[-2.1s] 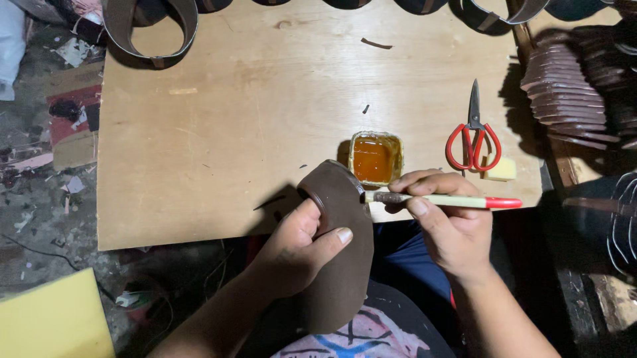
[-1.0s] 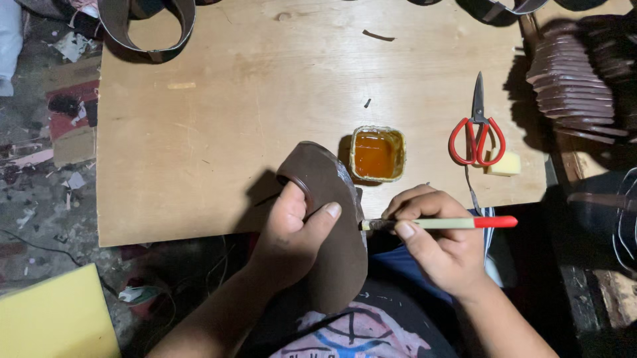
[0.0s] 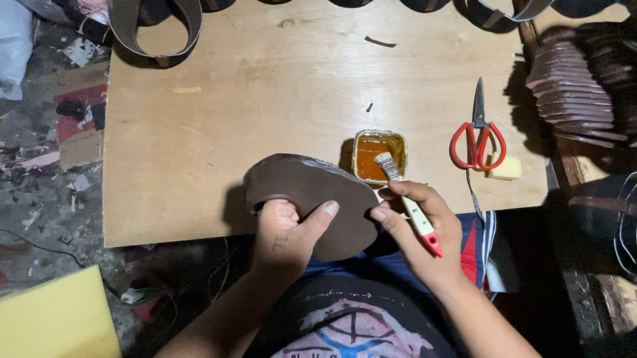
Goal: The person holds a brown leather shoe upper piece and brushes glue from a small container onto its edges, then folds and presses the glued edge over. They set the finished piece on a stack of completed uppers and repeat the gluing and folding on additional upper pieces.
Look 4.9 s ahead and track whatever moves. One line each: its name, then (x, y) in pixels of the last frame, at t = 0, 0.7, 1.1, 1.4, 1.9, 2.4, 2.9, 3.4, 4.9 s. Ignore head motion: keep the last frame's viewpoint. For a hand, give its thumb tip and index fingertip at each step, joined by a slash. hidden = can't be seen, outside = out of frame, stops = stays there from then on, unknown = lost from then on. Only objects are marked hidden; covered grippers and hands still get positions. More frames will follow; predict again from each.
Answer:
brown and black leather shoe upper: (314, 199) (332, 230) (329, 229) (324, 224) (322, 221) (319, 225) (318, 223) (315, 217) (314, 208)
glue brush with cream and red handle: (409, 204) (423, 208) (437, 214) (435, 217) (453, 202) (428, 200) (439, 219) (443, 228) (445, 205)
left hand: (332, 210)/(337, 193) (334, 219)/(343, 195) (342, 226)/(350, 211) (341, 225)/(347, 209) (329, 215)/(336, 201) (314, 210)/(347, 209) (320, 219)/(332, 215) (311, 213)/(329, 202) (324, 210)/(341, 207)
right hand: (383, 217)/(391, 192) (417, 212)/(403, 196) (419, 216)/(404, 202) (408, 219)/(400, 210) (450, 202)/(432, 176) (432, 204)/(416, 183) (414, 216)/(406, 206) (420, 230)/(411, 219) (415, 204)/(410, 197)

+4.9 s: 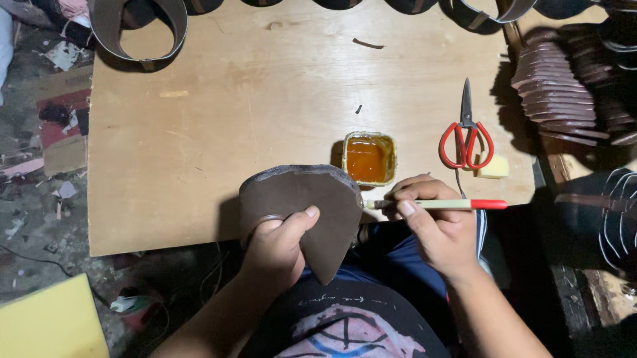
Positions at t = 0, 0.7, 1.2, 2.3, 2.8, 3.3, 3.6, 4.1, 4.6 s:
brown and black leather shoe upper: (306, 211) (298, 201) (297, 199) (310, 196) (312, 197) (297, 191) (310, 189) (310, 185) (313, 171)
glue brush with cream and red handle: (435, 205) (411, 245) (416, 215) (416, 214) (414, 186) (406, 158) (423, 197) (402, 223) (390, 197)
left hand: (315, 213)/(333, 209) (307, 201)/(317, 188) (311, 205)/(327, 202) (335, 214)/(346, 190) (338, 222)/(349, 200) (317, 211)/(325, 190) (325, 198)/(336, 191) (329, 195)/(341, 189) (326, 186)/(338, 186)
right hand: (405, 204)/(400, 198) (383, 246)/(379, 235) (388, 213)/(382, 201) (402, 216)/(391, 198) (396, 186)/(393, 164) (390, 165)/(394, 149) (398, 203)/(393, 191) (371, 227)/(367, 216) (355, 225)/(392, 171)

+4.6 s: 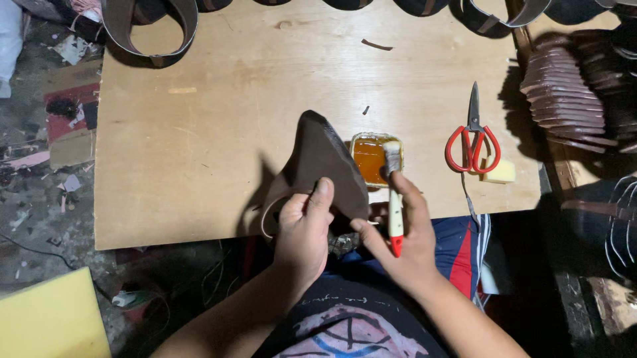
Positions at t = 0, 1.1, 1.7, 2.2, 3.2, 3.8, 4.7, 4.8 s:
brown and black leather shoe upper: (318, 171) (320, 199) (334, 179) (272, 180) (334, 185) (333, 187) (325, 192) (324, 195)
glue brush with cream and red handle: (395, 199) (423, 221) (397, 184) (408, 159) (425, 207) (418, 212) (418, 225) (423, 222)
left hand: (331, 187)/(343, 187) (333, 206)/(345, 185) (352, 216)/(348, 191) (287, 195)/(285, 182) (324, 214)/(336, 198) (322, 217)/(333, 199) (330, 229)/(320, 171) (329, 227)/(320, 168)
right hand: (359, 226)/(398, 173) (403, 214)/(391, 208) (371, 206)/(394, 154) (392, 169)/(394, 157) (394, 208)/(391, 193) (383, 220)/(379, 214) (380, 231)/(375, 224) (389, 223)/(384, 214)

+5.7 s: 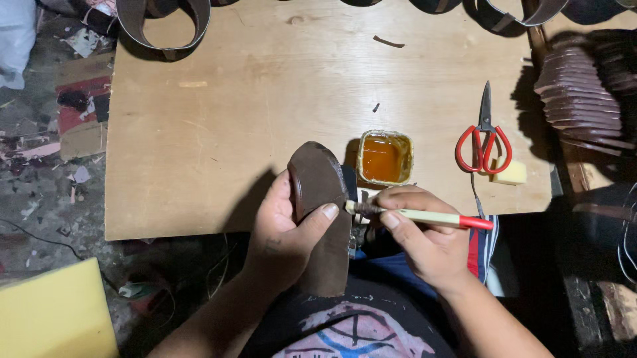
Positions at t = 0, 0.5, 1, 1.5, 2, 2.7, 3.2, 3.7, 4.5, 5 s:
brown and black leather shoe upper: (323, 214) (322, 213) (301, 186) (311, 203) (324, 208) (317, 197) (311, 188) (303, 185) (295, 181) (293, 174)
glue brush with cream and red handle: (419, 216) (412, 236) (412, 156) (418, 177) (409, 205) (408, 214) (411, 232) (407, 246) (414, 244) (444, 166)
left hand: (330, 210)/(324, 166) (329, 208)/(321, 164) (310, 205)/(301, 159) (315, 203)/(318, 174) (334, 213)/(341, 185) (329, 222)/(322, 173) (320, 207)/(310, 159) (313, 199)/(299, 154) (300, 189)/(286, 146) (274, 180)/(287, 153)
right hand: (389, 219)/(385, 203) (378, 232)/(378, 223) (397, 169)/(403, 157) (400, 184)/(399, 179) (377, 214)/(376, 201) (376, 219)/(372, 206) (370, 235)/(371, 228) (369, 247)/(369, 240) (374, 243)/(374, 231) (432, 164)/(441, 149)

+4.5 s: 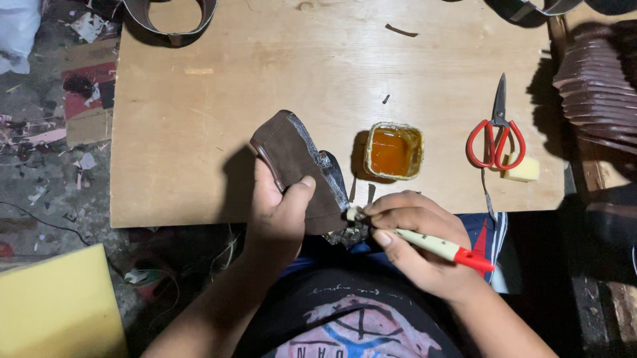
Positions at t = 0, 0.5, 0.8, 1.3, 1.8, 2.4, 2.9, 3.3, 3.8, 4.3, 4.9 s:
brown and black leather shoe upper: (302, 173) (300, 166) (323, 172) (358, 172) (400, 216) (362, 144) (374, 173) (363, 170) (329, 127) (344, 141) (367, 153)
glue brush with cream and red handle: (422, 240) (454, 161) (447, 160) hidden hidden hidden hidden hidden (432, 160) stops
left hand: (306, 181)/(293, 137) (281, 172)/(294, 144) (282, 173)/(294, 171) (305, 186)/(319, 187) (322, 243)/(336, 250) (289, 157)/(326, 155) (321, 204)/(337, 191) (309, 219)/(326, 192) (314, 198)/(312, 183) (263, 184)/(282, 161) (274, 202)/(253, 163)
right hand: (381, 237)/(382, 226) (442, 158)/(451, 144) (445, 154)/(433, 167) (452, 168)/(424, 156) (456, 145)/(458, 89) (437, 118)/(428, 96) (451, 139)/(449, 114) (439, 140)/(423, 122) (382, 177)/(390, 152) (387, 175)/(381, 159) (401, 173)/(394, 144)

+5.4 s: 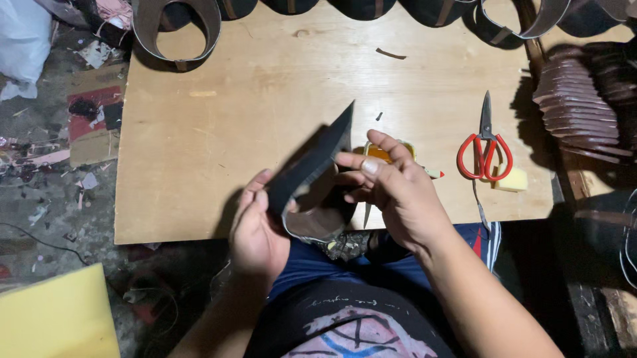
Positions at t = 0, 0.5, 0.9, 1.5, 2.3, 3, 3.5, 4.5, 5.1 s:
brown and black leather shoe upper: (314, 181) (283, 169) (281, 161) (258, 13) (248, 32) stops
left hand: (263, 198)/(274, 180) (251, 199)/(261, 200) (253, 194)/(254, 187) (245, 51)/(250, 48) (253, 66)/(258, 73) (307, 225)/(310, 191) (312, 176)/(327, 180) (291, 158)/(308, 167) (243, 172)/(315, 188)
right hand: (369, 169)/(371, 137) (465, 184)/(473, 173) (457, 227)/(469, 216) (444, 228)/(460, 213) (430, 226)/(434, 220) (334, 243)/(329, 225) (308, 244)/(311, 233) (310, 236)/(323, 187) (290, 273)/(283, 251)

